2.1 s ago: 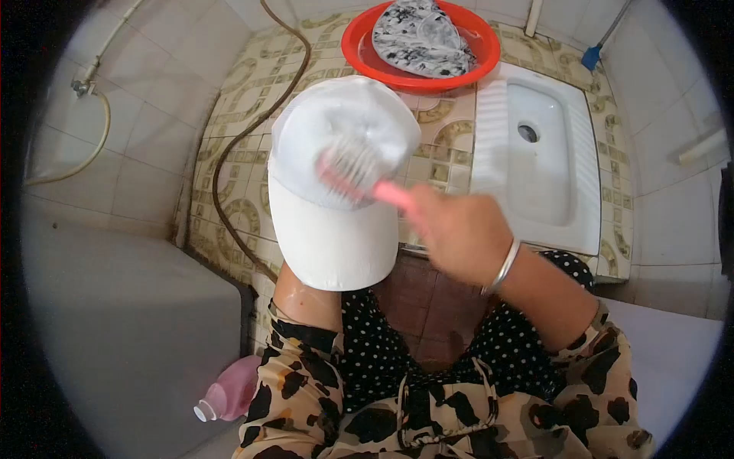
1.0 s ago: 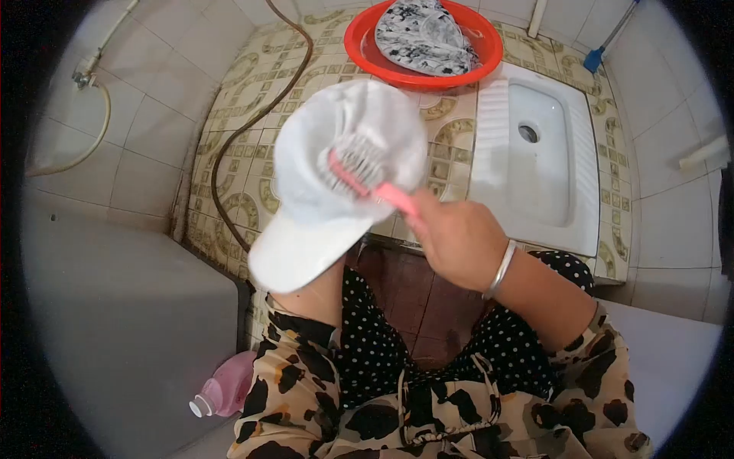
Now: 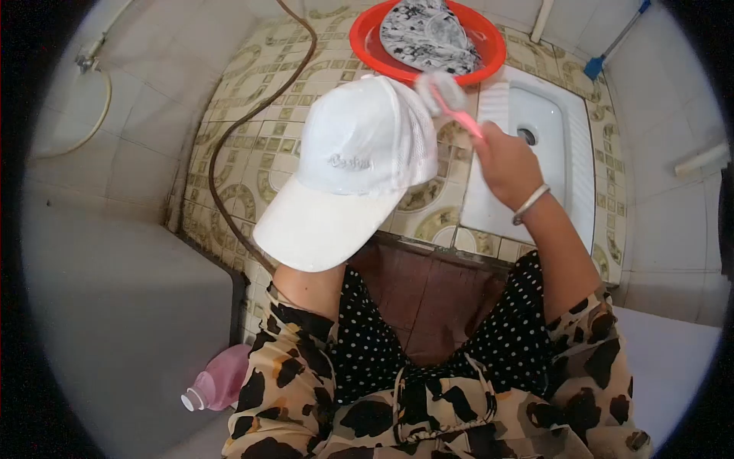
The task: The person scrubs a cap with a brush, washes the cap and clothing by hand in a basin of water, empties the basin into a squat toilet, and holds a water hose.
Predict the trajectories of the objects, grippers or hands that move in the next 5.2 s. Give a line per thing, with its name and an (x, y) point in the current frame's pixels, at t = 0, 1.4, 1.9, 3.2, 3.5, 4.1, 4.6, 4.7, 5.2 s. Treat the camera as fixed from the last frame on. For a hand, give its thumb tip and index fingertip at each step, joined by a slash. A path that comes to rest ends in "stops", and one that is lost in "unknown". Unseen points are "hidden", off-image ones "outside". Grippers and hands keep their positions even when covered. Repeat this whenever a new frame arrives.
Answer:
white baseball cap: (350, 170) (487, 100) (471, 110) (430, 125) (430, 123) (442, 180) (476, 219) (479, 228) (442, 227)
pink scrub brush: (459, 115) (569, 100) (550, 97) (459, 113) (505, 105) (502, 94) (464, 137) (450, 151) (469, 119)
left hand: (382, 106)/(401, 79) (414, 175)/(405, 143) (443, 189)/(437, 117) (384, 162)/(387, 129) (368, 158)/(374, 124) (350, 168)/(379, 141) (403, 175)/(401, 142) (433, 191)/(436, 154) (436, 186)/(440, 181)
right hand: (478, 139)/(485, 142) (544, 118)/(545, 99) (524, 113)/(535, 101) (469, 141)/(475, 148) (512, 132)/(514, 141) (500, 135)/(512, 118) (475, 174)/(464, 163) (464, 189)/(454, 181) (490, 152)/(483, 143)

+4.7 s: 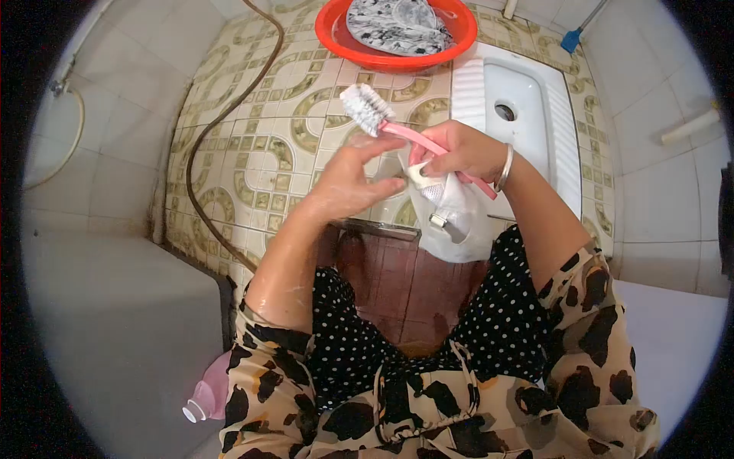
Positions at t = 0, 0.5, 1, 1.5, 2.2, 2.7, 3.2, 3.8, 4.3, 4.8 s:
white baseball cap: (447, 212) (410, 214) (426, 197) (420, 176) (428, 180) (445, 158) (473, 162) (492, 155) (453, 163) (435, 156)
pink scrub brush: (411, 135) (431, 99) (453, 88) (434, 66) (414, 65) (446, 52) (347, 143) (383, 95) (472, 63) (464, 76)
left hand: (397, 178)/(397, 140) (400, 172)/(405, 166) (401, 160)/(408, 158) (407, 145)/(410, 153) (396, 119)/(406, 122) (406, 102)/(417, 114) (397, 119)/(416, 116) (395, 112)/(423, 110) (437, 143)/(439, 131) (398, 117)/(401, 106)
right hand: (428, 174)/(418, 166) (456, 132)/(448, 124) (453, 127)/(451, 115) (431, 93)/(443, 94) (408, 96)/(425, 85) (437, 75)/(442, 82) (372, 160)/(384, 142) (396, 124)/(409, 115) (460, 69)/(454, 80) (457, 116)/(460, 90)

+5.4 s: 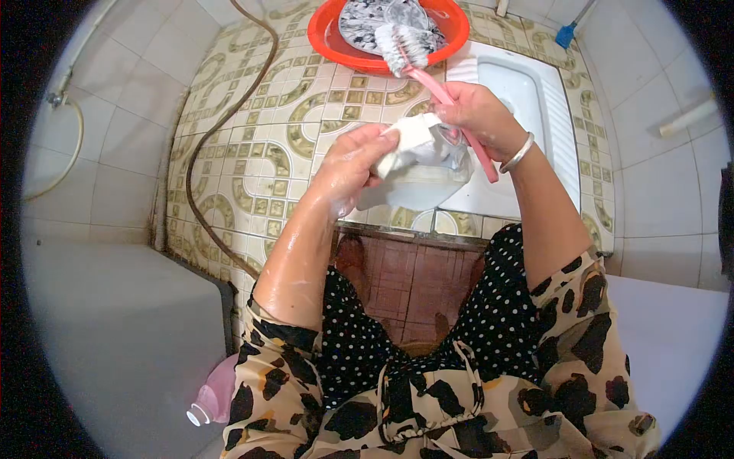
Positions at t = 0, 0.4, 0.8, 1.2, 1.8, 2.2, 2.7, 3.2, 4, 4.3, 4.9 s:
white baseball cap: (419, 163) (425, 175) (385, 170) (379, 158) (373, 172) (373, 170) (371, 159) (401, 167) (420, 178) (406, 176) (388, 189)
pink scrub brush: (436, 92) (403, 111) (449, 74) (410, 128) (388, 141) (389, 142) (425, 127) (433, 91) (431, 87) (415, 87) (409, 117)
left hand: (391, 135)/(394, 132) (409, 167)/(406, 156) (368, 128)/(375, 120) (377, 142)/(382, 124) (348, 138)/(356, 125) (328, 117)/(343, 123) (308, 125)/(333, 120) (325, 123)/(334, 134) (409, 180)/(405, 171) (398, 168)/(406, 132) (376, 163)/(391, 115)
right hand: (434, 110)/(428, 108) (414, 139)/(405, 126) (444, 92)/(443, 99) (426, 133)/(435, 142) (409, 147)/(417, 156) (409, 148)/(414, 157) (437, 141)/(444, 142) (424, 124)/(425, 104) (425, 124)/(421, 102) (423, 105)/(415, 97) (427, 142)/(422, 138)

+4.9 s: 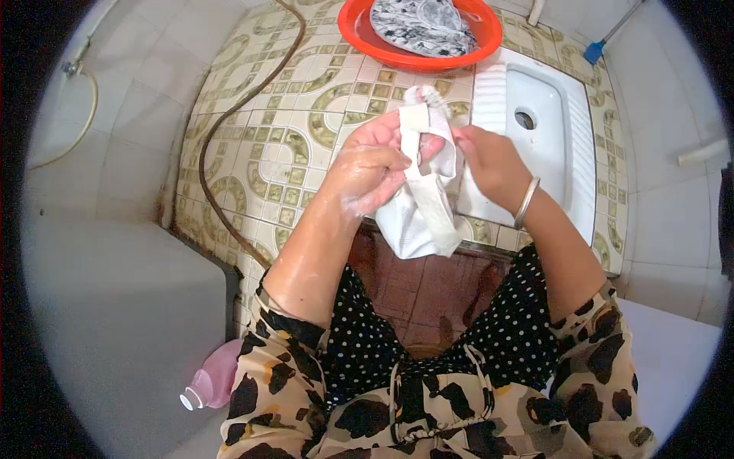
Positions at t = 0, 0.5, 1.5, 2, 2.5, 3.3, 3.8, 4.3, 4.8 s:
white baseball cap: (420, 189) (410, 153) (438, 155) (428, 150) (413, 187) (426, 171) (430, 147) (426, 151) (409, 182)
pink scrub brush: (445, 117) (438, 121) (438, 104) (469, 107) (463, 125) (476, 138) (428, 144) (462, 149) (461, 163)
left hand: (411, 161)/(430, 113) (411, 158)/(422, 103) (389, 98)/(453, 105) (376, 85)/(431, 96) (398, 152)/(390, 152) (396, 147)/(402, 134) (397, 158)/(407, 115) (388, 163)/(401, 121) (398, 175)/(367, 170)
right hand: (462, 145)/(456, 141) (454, 139)/(449, 129) (454, 131)/(460, 121) (474, 118)/(472, 113) (473, 132)/(468, 140) (482, 148)/(478, 156) (448, 162)/(453, 162) (473, 157)/(478, 164) (472, 171)/(479, 177)

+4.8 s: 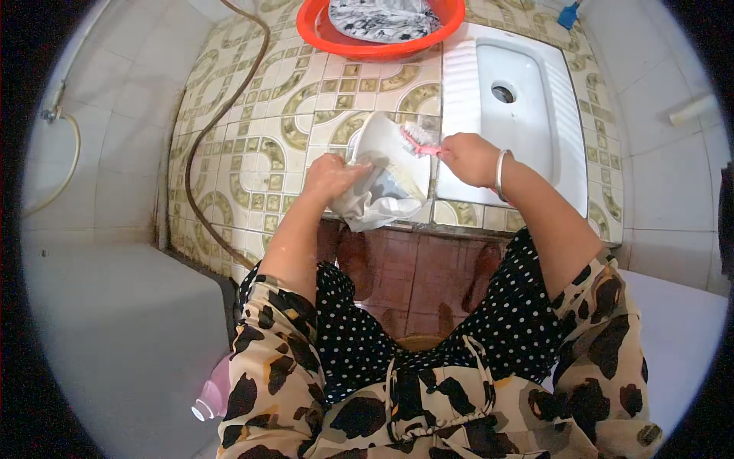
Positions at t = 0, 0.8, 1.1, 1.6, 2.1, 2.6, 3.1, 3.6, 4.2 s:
white baseball cap: (382, 174) (402, 123) (389, 121) (386, 109) (409, 182) (376, 149) (352, 138) (349, 151) (342, 162)
pink scrub brush: (429, 149) (404, 123) (390, 131) (394, 111) (402, 200) (409, 125) (404, 95) (353, 132) (351, 147)
left hand: (368, 169)/(339, 168) (373, 155)/(380, 120) (361, 162)/(375, 113) (365, 164)/(371, 111) (377, 182)/(392, 184) (351, 150)/(358, 150) (337, 152)/(340, 153) (335, 155)/(338, 155) (322, 166)/(325, 165)
right hand: (441, 155)/(452, 160) (418, 141)/(424, 138) (409, 146)/(415, 144) (420, 128)/(415, 122) (426, 214)/(427, 209) (431, 135)/(443, 137) (441, 107)/(444, 105) (386, 136)/(385, 133) (387, 146)/(380, 143)

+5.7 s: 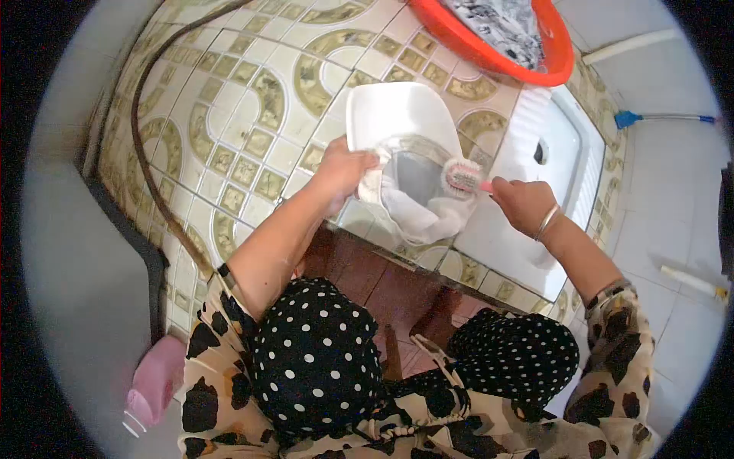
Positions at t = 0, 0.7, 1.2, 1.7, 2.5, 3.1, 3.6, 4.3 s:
white baseball cap: (411, 163) (394, 130) (384, 112) (361, 39) (513, 65) (452, 74) (466, 88) (476, 59)
pink scrub brush: (482, 185) (583, 277) (596, 265) (596, 265) (596, 265) (596, 265) hidden hidden
red plastic basin: (493, 32) (493, 32) (493, 32) (495, 28) (472, 98) stops
black-and-white patterned garment: (499, 28) (499, 28) (499, 28) (499, 16) (521, 43) stops
left hand: (378, 158)/(374, 147) (346, 135)/(352, 131) (335, 127)/(345, 123) (286, 75)/(309, 67) (468, 42)/outside (443, 115)/(452, 77) (472, 141)/(481, 118) (468, 125)/(477, 93)
right hand: (496, 195)/(501, 190) (574, 280)/(571, 284) (547, 104)/(564, 74) (484, 103)/(487, 92) (538, 113)/(552, 77) (467, 116)/(478, 96) (504, 91)/(516, 92) (506, 99)/(522, 73)

